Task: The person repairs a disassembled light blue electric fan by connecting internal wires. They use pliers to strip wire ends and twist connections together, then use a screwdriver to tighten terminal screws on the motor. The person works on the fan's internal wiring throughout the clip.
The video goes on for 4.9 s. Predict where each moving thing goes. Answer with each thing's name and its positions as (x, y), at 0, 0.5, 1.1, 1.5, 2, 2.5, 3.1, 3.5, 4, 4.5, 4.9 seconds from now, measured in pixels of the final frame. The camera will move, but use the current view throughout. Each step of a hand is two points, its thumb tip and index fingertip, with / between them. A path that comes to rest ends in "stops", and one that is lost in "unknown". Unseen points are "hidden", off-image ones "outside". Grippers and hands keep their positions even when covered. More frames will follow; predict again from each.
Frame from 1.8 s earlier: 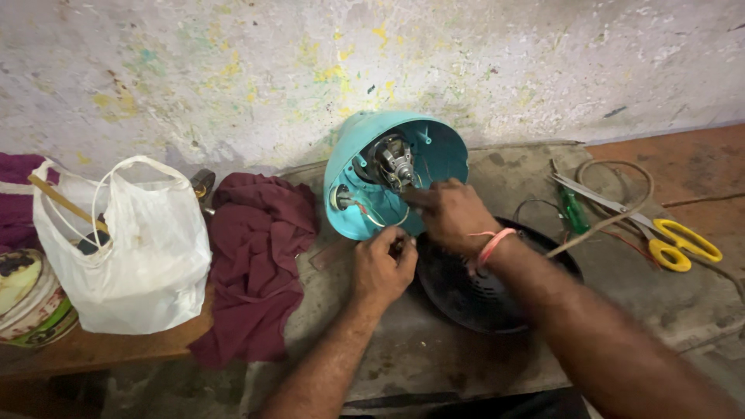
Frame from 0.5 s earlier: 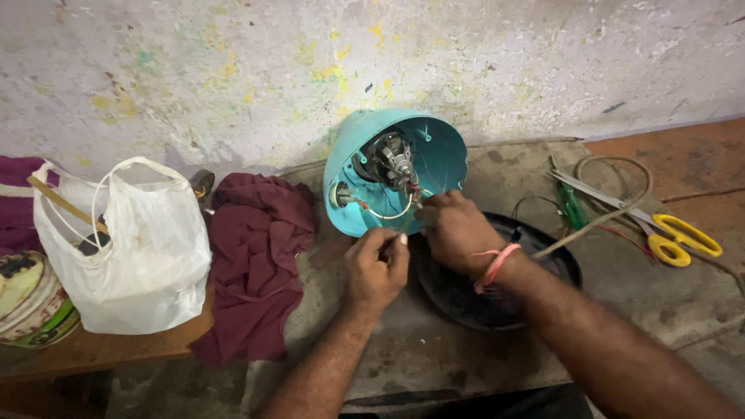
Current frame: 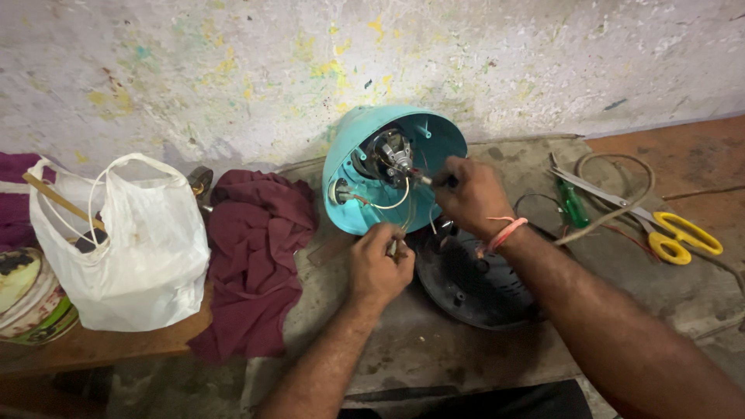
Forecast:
knotted beige power cord: (576, 235) (577, 232) (577, 227) (576, 230) (574, 229) (580, 224) (583, 229) (585, 226) (585, 229) (588, 226) (566, 233)
thin yellow wire: (406, 221) (411, 220) (420, 223) (421, 225) (419, 223) (419, 218) (419, 219) (421, 223) (414, 221) (421, 227) (427, 221)
left hand: (403, 243)/(397, 235) (403, 243)/(404, 236) (401, 232)/(406, 217) (409, 234)/(407, 225) (409, 235)/(410, 223) (400, 244)/(408, 226) (416, 249)/(416, 241) (405, 250)/(411, 244) (388, 239)/(392, 228) (390, 241)/(403, 228) (399, 243)/(410, 234)
right hand: (442, 191)/(440, 183) (441, 186)/(438, 182) (443, 202)/(443, 193) (433, 212)/(434, 200) (437, 205)/(438, 197) (457, 181)/(450, 179) (457, 194)/(450, 191) (468, 193)/(460, 187) (462, 212)/(457, 193) (474, 195)/(466, 191) (443, 241)/(433, 228)

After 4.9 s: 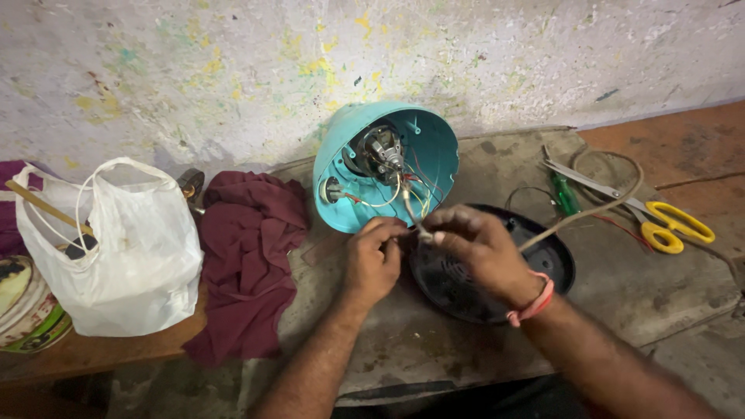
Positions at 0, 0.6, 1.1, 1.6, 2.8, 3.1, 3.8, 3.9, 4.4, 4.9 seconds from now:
thin yellow wire: (420, 216) (417, 220) (412, 223) (411, 226) hidden hidden (387, 245) stops
thin red wire: (421, 182) (424, 181) (457, 142) (437, 214) hidden hidden (345, 191) stops
left hand: (392, 240)/(403, 230) (392, 238)/(401, 228) (391, 237)/(399, 229) (394, 235)/(398, 225) (309, 198)/(299, 172) (304, 200)/(301, 176) stops
right hand: (435, 237)/(425, 223) (450, 202)/(444, 193) (474, 151)/(476, 143) (464, 227)/(455, 216) (374, 180)/(362, 174) (355, 181)/(351, 180) (355, 188)/(352, 184) (357, 189)/(353, 185) (359, 190)/(351, 185) (351, 190)/(348, 183)

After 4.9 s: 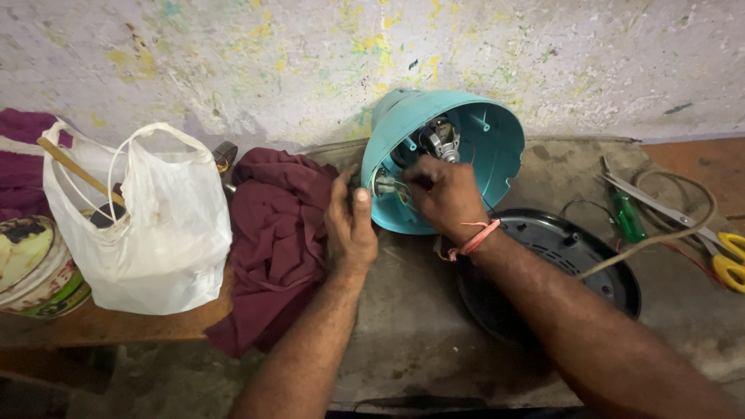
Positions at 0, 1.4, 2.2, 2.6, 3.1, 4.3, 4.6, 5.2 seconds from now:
knotted beige power cord: (611, 261) (611, 261) (611, 261) (611, 261) (611, 261) (618, 265) (612, 262) (642, 262)
thin yellow wire: (437, 248) (437, 248) (437, 248) hidden hidden (460, 248) (455, 237) (466, 233)
thin red wire: (399, 183) (395, 183) (426, 183) stops
left hand: (362, 193)/(358, 165) (364, 190)/(362, 165) (363, 192)/(360, 159) (364, 191)/(362, 160) (363, 189)/(364, 163) (448, 249)/(454, 235) (444, 244)/(448, 229) (448, 244)/(452, 229)
right hand: (408, 184)/(405, 177) (403, 186)/(402, 183) (497, 172)/(494, 156) (442, 271)/(446, 257) (513, 210)/(512, 197) (479, 249)/(484, 232) (467, 247)/(470, 227) (495, 220)/(493, 207)

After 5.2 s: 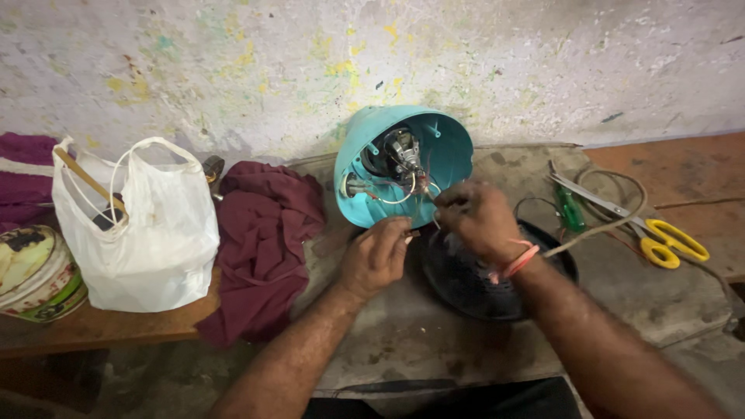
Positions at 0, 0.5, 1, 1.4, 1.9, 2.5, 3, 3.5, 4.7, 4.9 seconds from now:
knotted beige power cord: (566, 246) (562, 252) (567, 242) (572, 239) (571, 240) (571, 240) (571, 240) (581, 235) (539, 257) (542, 255)
thin yellow wire: (421, 229) (413, 223) (417, 219) (420, 217) (423, 214) (409, 209) hidden hidden hidden (449, 197)
left hand: (402, 237)/(404, 223) (407, 245)/(409, 223) (409, 238)/(415, 221) (413, 224)/(420, 206) (409, 222)/(408, 210) (402, 221)/(398, 217) (414, 220)/(407, 218) (421, 209)/(414, 205) (428, 224)/(426, 220) (428, 226)/(427, 218)
right hand: (442, 216)/(440, 205) (428, 239)/(432, 218) (440, 211)/(446, 197) (450, 203)/(448, 200) (444, 199)/(432, 172) (443, 192)/(441, 180) (450, 192)/(444, 189) (445, 196)/(432, 190) (479, 178)/(466, 176) (477, 192)/(468, 191)

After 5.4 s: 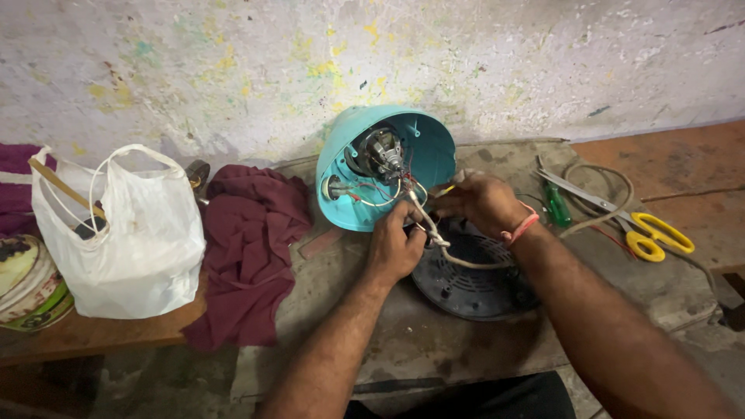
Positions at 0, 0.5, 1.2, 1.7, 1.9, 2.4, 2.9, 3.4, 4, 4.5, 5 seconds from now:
knotted beige power cord: (566, 232) (516, 258) (567, 230) (575, 230) (568, 231) (565, 225) (564, 223) (565, 225) stops
thin yellow wire: (443, 191) (443, 162) (450, 170) (448, 155) (448, 165) (444, 162) (445, 151) (447, 157) (431, 162) (414, 171) hidden
left hand: (419, 225)/(416, 219) (411, 224)/(411, 218) (414, 212)/(400, 191) (425, 197)/(420, 194) (405, 193)/(405, 188) (395, 198)/(382, 179) (410, 195)/(406, 189) (404, 187)/(405, 183) (386, 185)/(397, 181) stops
right hand: (463, 176)/(439, 182) (470, 141)/(470, 141) (468, 157)/(465, 157) (475, 140)/(469, 142) (466, 146)/(466, 145) (477, 136)/(480, 143) (467, 140)/(462, 146) (467, 142)/(464, 148) (444, 153)/(448, 155) (419, 167)/(427, 165) (415, 166)/(425, 164)

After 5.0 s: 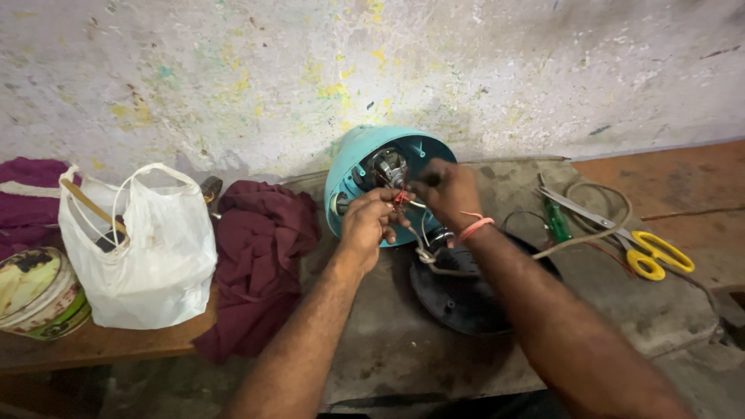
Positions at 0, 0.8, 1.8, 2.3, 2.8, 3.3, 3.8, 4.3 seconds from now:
knotted beige power cord: (554, 248) (556, 246) (548, 245) (548, 245) (549, 244) (539, 247) (533, 244) (531, 243)
thin yellow wire: hidden hidden hidden (383, 171) (376, 215) (387, 217) stops
left hand: (386, 207)/(400, 197) (390, 203)/(404, 193) (388, 192)/(377, 185) (383, 178)/(385, 167) (359, 229)/(356, 223) (365, 241)/(377, 229) stops
right hand: (416, 184)/(425, 182) (411, 194)/(410, 186) (421, 195)/(417, 176) (422, 209)/(426, 185) (416, 213)/(421, 193) (403, 209)/(408, 198) stops

